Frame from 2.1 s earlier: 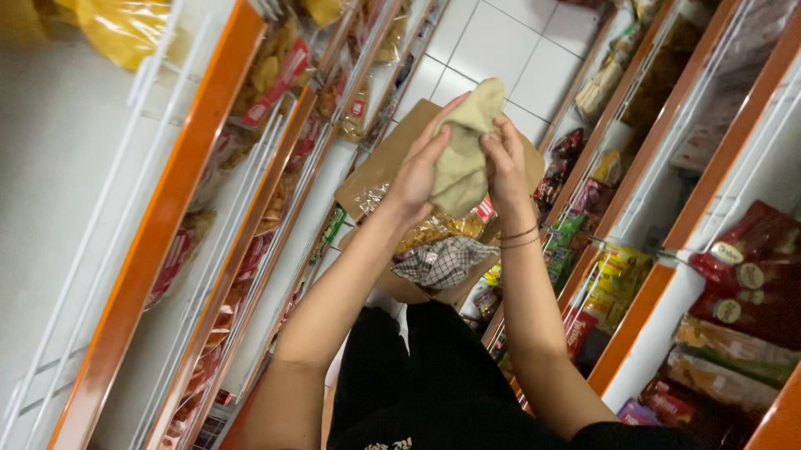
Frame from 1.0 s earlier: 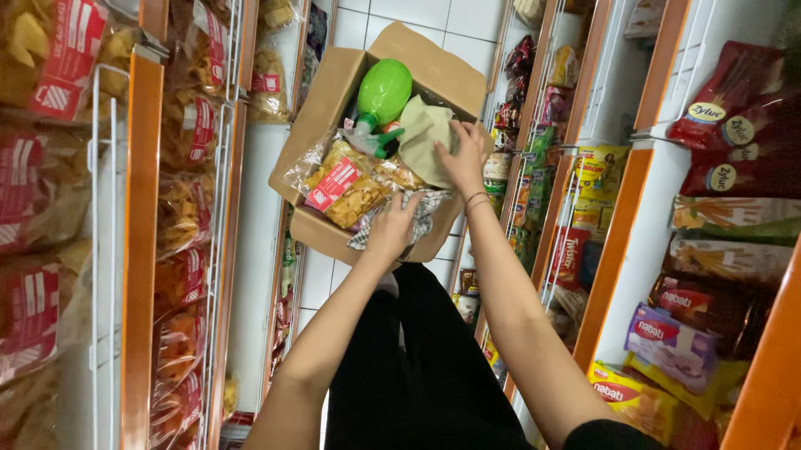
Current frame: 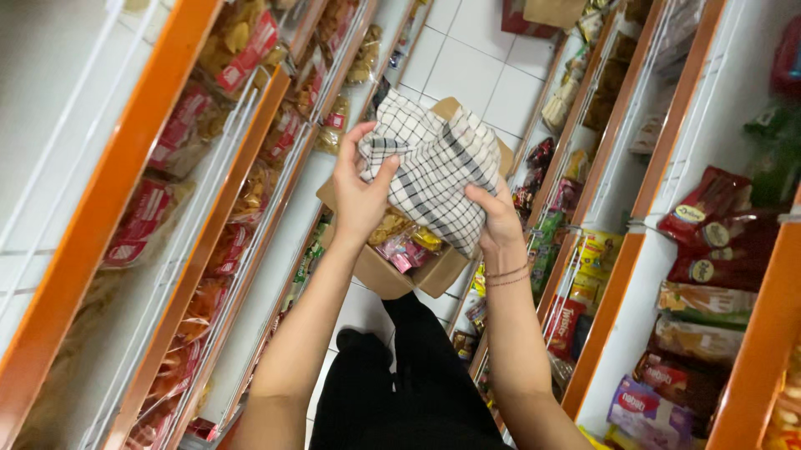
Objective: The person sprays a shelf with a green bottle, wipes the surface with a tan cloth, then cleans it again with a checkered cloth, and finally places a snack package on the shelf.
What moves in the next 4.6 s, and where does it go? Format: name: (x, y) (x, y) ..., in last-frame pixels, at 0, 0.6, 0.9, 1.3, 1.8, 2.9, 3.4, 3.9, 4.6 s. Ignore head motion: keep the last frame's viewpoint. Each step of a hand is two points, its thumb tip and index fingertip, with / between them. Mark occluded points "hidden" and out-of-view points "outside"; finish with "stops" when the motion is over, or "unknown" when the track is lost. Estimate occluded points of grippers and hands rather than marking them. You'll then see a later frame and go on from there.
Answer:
black and white checkered cloth: (432, 169) (345, 180) outside hidden hidden hidden hidden hidden hidden
left hand: (396, 162)/(373, 123) (251, 255)/(223, 197) unknown
right hand: (467, 188)/(464, 153) (264, 209)/(249, 167) outside unknown

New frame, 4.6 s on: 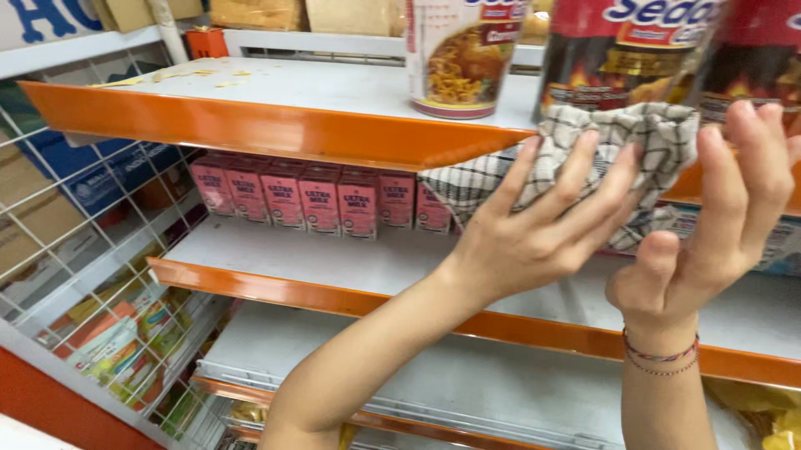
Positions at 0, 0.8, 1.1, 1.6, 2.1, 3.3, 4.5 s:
black and white checkered cloth: (582, 169) (327, 162) (72, 117) (269, 158) (52, 141) (52, 111) (483, 147)
left hand: (592, 209)/(610, 171) (351, 190)/(370, 158) (128, 154)/(61, 95) (295, 186)/(311, 156) (138, 182)/(82, 118) (141, 144)/(63, 90) (524, 187)/(540, 125)
right hand: (658, 237)/(697, 135) (398, 190)/(413, 127) (387, 194)/(386, 154) (397, 190)/(411, 183) (389, 202)/(393, 178) (287, 167)/(266, 137) (610, 179)/(634, 173)

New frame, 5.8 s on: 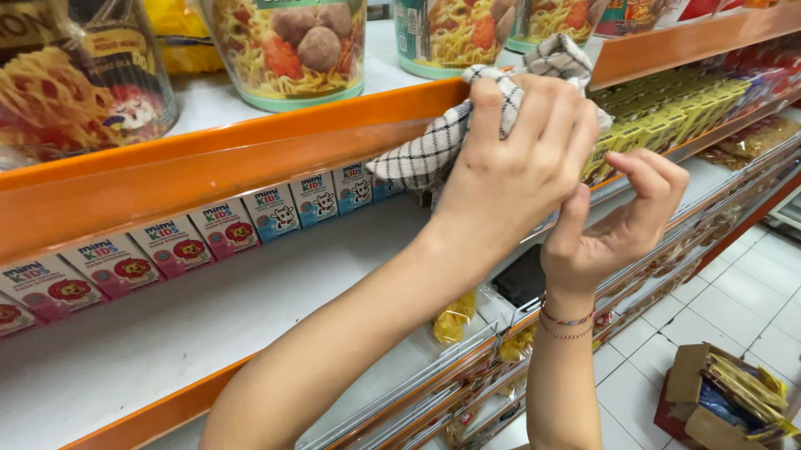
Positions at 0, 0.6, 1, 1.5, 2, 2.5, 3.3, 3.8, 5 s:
black and white checkered cloth: (494, 119) (449, 284) (395, 300) (469, 264) (421, 293) (298, 361) outside (359, 360) outside
left hand: (560, 138)/(550, 107) (494, 334)/(516, 290) (416, 323)/(435, 284) (480, 285)/(477, 262) (451, 324)/(437, 306) (336, 363)/(322, 336) outside/(181, 429) (393, 355)/(370, 330) outside
right hand: (578, 175)/(616, 159) (573, 238)/(600, 229) (522, 282)/(539, 271) (530, 298)/(547, 287) (526, 312)/(540, 299) (426, 326)/(433, 305) (362, 374)/(361, 353) (435, 348)/(435, 329) outside

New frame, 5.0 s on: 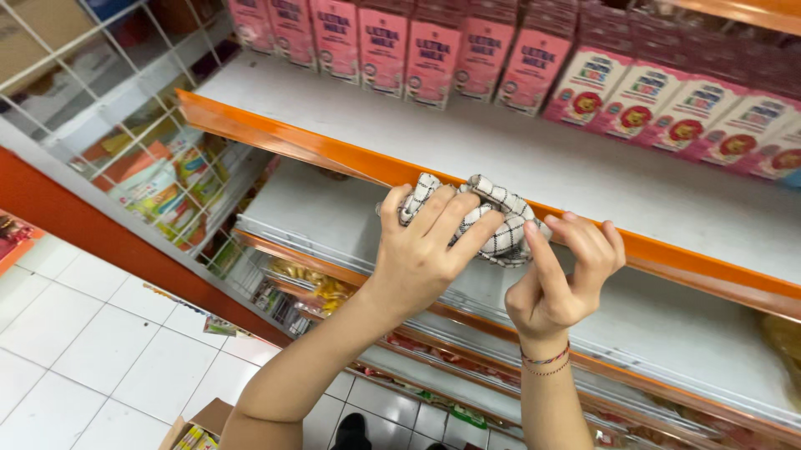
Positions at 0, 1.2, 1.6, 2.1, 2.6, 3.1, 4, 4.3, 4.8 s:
black and white checkered cloth: (466, 219) (239, 156) (244, 144) (253, 146) (369, 169) (534, 225) outside outside outside
left hand: (476, 236)/(495, 211) (251, 191)/(226, 143) (249, 179)/(237, 134) (266, 167)/(250, 129) (374, 188)/(391, 161) (554, 249)/(588, 226) outside outside outside
right hand: (544, 250)/(523, 225) (332, 181)/(329, 135) (367, 186)/(381, 137) (378, 185)/(389, 138) (424, 205)/(412, 170) (616, 276)/(647, 244) outside outside outside

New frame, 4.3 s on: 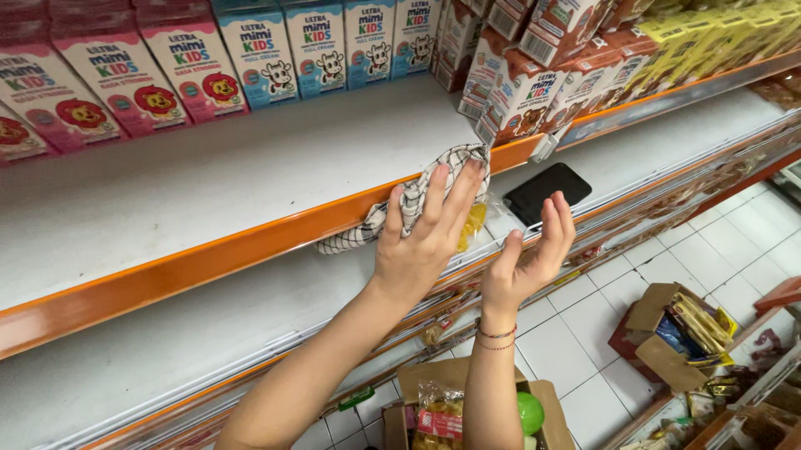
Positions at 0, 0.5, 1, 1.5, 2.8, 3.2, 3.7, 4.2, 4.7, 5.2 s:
black and white checkered cloth: (423, 196) (495, 173) (318, 326) (193, 396) outside outside outside outside outside outside
left hand: (456, 207)/(472, 165) (518, 193)/(539, 153) (355, 341)/(372, 305) (252, 396)/(251, 373) outside outside outside outside outside outside
right hand: (518, 232)/(547, 200) (542, 238)/(569, 209) (433, 289)/(439, 268) (293, 352)/(290, 338) outside outside outside outside outside outside

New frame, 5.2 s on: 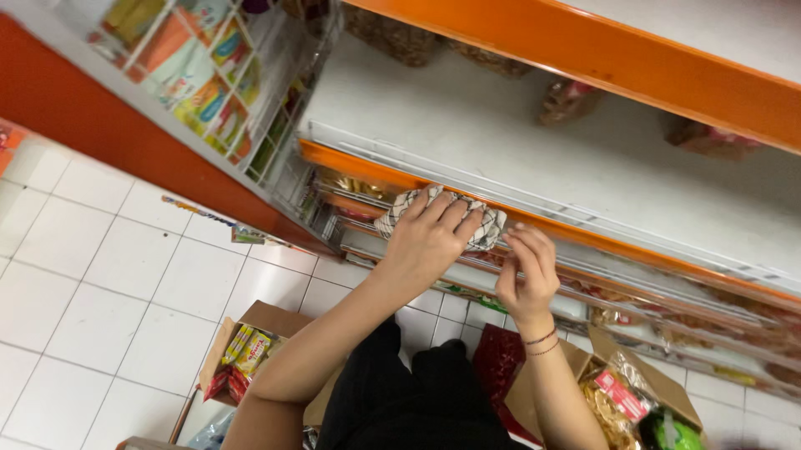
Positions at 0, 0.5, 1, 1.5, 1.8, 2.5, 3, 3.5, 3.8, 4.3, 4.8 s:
black and white checkered cloth: (444, 217) (532, 235) (549, 236) (584, 254) (656, 279) (762, 308) (763, 298) outside outside outside (778, 317)
left hand: (458, 231)/(474, 208) (542, 246)/(565, 223) (523, 247)/(556, 225) (602, 270)/(620, 244) (676, 295)/(699, 271) (767, 337)/outside (781, 320)/outside outside outside outside (787, 338)/outside
right hand: (514, 250)/(507, 235) (610, 290)/(617, 277) (463, 279)/(471, 260) (631, 295)/(647, 283) (736, 319)/(769, 311) outside outside outside outside outside outside

